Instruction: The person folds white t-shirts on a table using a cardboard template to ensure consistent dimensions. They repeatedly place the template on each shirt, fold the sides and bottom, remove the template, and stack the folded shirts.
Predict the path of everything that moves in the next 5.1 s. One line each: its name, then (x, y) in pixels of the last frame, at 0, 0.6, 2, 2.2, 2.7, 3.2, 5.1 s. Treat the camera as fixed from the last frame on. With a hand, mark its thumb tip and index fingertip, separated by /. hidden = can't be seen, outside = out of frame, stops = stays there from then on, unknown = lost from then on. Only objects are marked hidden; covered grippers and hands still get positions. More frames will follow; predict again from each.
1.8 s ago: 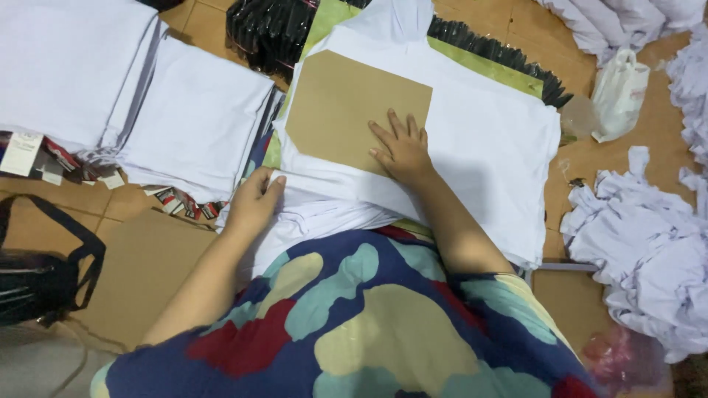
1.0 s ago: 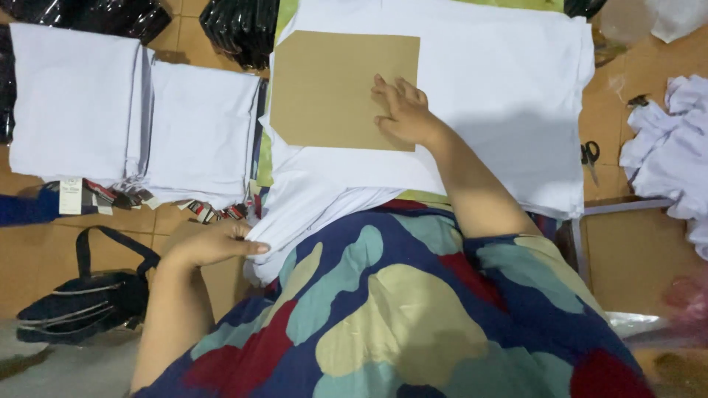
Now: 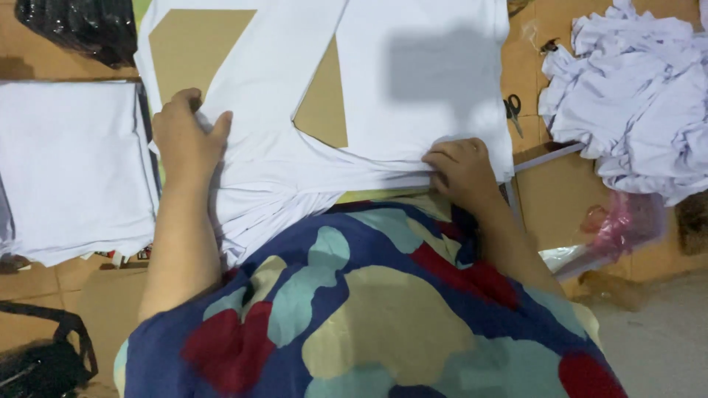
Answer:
white long-sleeved shirt: (354, 116) (352, 100) (332, 109) (317, 116) (319, 103) (319, 102) (361, 102)
left hand: (229, 118)/(197, 95) (207, 109)/(189, 104) (208, 172)/(184, 162) (256, 180)/(242, 154) (252, 188)/(248, 167) (270, 175)/(266, 150) (217, 147)/(222, 144)
right hand: (430, 175)/(427, 160) (481, 109)/(489, 88) (502, 103)/(508, 83) (393, 84)/(385, 74) (342, 61)/(345, 50) (333, 72)/(337, 61) unknown

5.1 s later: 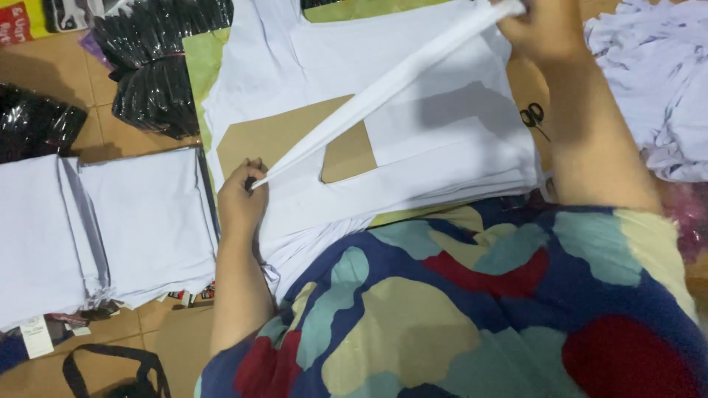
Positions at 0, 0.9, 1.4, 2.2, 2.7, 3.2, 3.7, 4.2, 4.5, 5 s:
white long-sleeved shirt: (382, 127) (383, 130) (362, 135) (376, 135) (384, 144) (363, 147) (362, 155) (357, 158) (356, 158) (346, 155)
left hand: (262, 184)/(265, 180) (266, 199)/(271, 192) (268, 156)/(268, 154) (250, 65)/(233, 70) (261, 145)/(259, 157) (253, 152)/(257, 166) (263, 174)/(255, 171) (260, 175)/(252, 172) (258, 169)/(248, 168) (259, 169)/(251, 156)

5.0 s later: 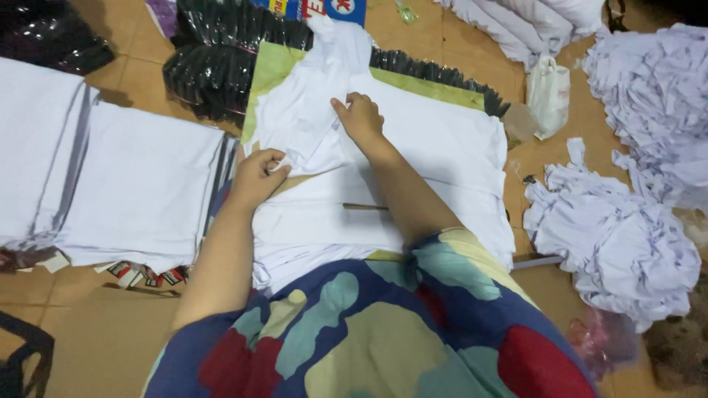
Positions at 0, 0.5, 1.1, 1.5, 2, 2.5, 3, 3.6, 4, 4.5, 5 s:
white long-sleeved shirt: (365, 188) (354, 188) (383, 194) (393, 204) (386, 194) (393, 194) (392, 192) (393, 190) (398, 197) (382, 197) (317, 194)
left hand: (290, 168)/(288, 155) (287, 181)/(285, 166) (279, 177)/(286, 175) (290, 178)/(291, 173) (288, 175)/(288, 165) (290, 175)/(291, 168) (291, 175)/(291, 165) (291, 178)/(290, 154) (290, 188)/(276, 133) (283, 206)/(262, 141) (280, 202)/(258, 141)
right hand: (335, 99)/(347, 101) (459, 102)/(474, 62) (552, 332)/(501, 319) (513, 207)/(524, 195) (483, 193)/(488, 196) (508, 195)/(517, 188) (414, 198)/(417, 173) (504, 183)/(502, 173) (498, 180)/(498, 180) (506, 188)/(501, 186) (347, 142)/(342, 139)

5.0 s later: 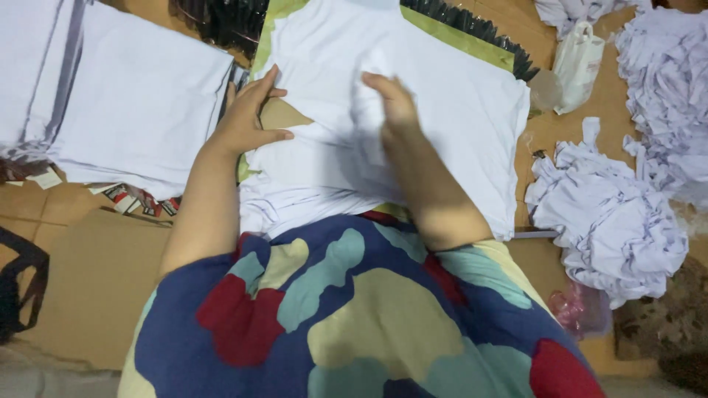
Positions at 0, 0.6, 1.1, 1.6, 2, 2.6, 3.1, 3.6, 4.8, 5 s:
white long-sleeved shirt: (332, 133) (327, 123) (333, 125) (337, 132) (335, 131) (361, 132) (357, 142) (165, 85) (149, 108) (149, 108)
white long-sleeved shirt: hidden hidden hidden hidden (465, 125) (465, 125) (465, 125) (465, 125) (465, 125) (499, 121)
left hand: (292, 138)/(273, 66) (261, 130)/(269, 95) (348, 120)/(335, 83) (304, 127)/(298, 93) (387, 226)/(403, 220) (337, 147)/(352, 146) (296, 155)/(304, 151) (141, 134)/(155, 129) (364, 141)/(356, 104) (364, 149)/(349, 113)
right hand: (371, 78)/(364, 75) (342, 138)/(344, 104) (350, 134)/(360, 102) (397, 155)/(415, 125) (401, 139)/(400, 131) (428, 157)/(435, 130) (435, 145)/(424, 136) (419, 136)/(388, 131) (480, 167)/(493, 148) (505, 196)/(522, 184)

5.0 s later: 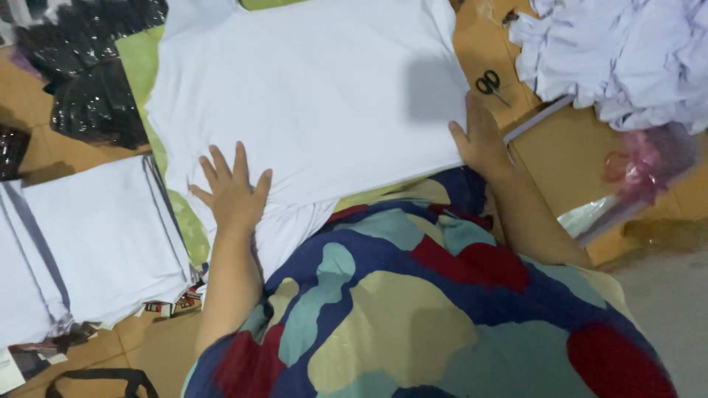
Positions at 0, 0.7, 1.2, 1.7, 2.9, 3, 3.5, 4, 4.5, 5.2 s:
white long-sleeved shirt: (315, 99) (307, 103) (299, 115) (297, 112) (318, 103) stops
brown cardboard template: (570, 160) (570, 160) (570, 160) (570, 160) (570, 160) (570, 160) (570, 160) (565, 157) (560, 156) (470, 109)
left hand: (270, 173)/(240, 147) (221, 219)/(170, 204) (237, 238)/(214, 211) (290, 278)/(298, 239) (296, 300)/(316, 292) (309, 264)/(331, 245) (280, 179)/(310, 165) (277, 176)/(309, 164) (283, 176)/(313, 163) (283, 183)/(313, 165)
right hand: (449, 118)/(467, 90) (470, 117)/(489, 121) (479, 117)/(493, 120) (473, 109)/(479, 106) (398, 257)/(380, 257) (393, 223)/(381, 215) (551, 101)/(559, 89) (522, 179)/(548, 155) (539, 171)/(547, 159) (537, 120)/(510, 92)

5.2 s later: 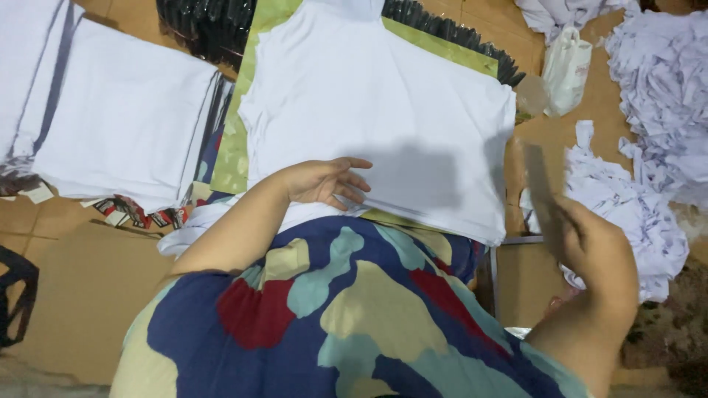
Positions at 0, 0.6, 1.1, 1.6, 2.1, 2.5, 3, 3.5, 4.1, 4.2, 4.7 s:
white long-sleeved shirt: (376, 122) (376, 122) (376, 122) (430, 154) (424, 144) (421, 137) (425, 140) (424, 146) (423, 147) (423, 142) (403, 143)
brown cardboard template: (540, 193) (423, 76) (356, 85) (350, 101) (378, 98) (414, 103) (400, 101) (427, 103) stops
left hand: (351, 165)/(371, 167) (349, 173)/(367, 169) (351, 173)/(369, 169) (266, 187)/(253, 192) (266, 178)/(255, 181) (274, 185)/(270, 194) (261, 187)/(250, 192) (255, 251)/(238, 263) (295, 94)/(299, 84) (316, 75)/(311, 53) (312, 127)/(290, 110)
right hand: (574, 230)/(560, 200) (457, 99)/(460, 81) (414, 109)/(410, 104) (403, 111)/(402, 104) (395, 113)/(395, 105) (402, 118)/(416, 94) (377, 124)/(391, 108) (373, 125)/(380, 110) (377, 127)/(384, 110) (380, 127)/(388, 109) (437, 218)/(437, 203)

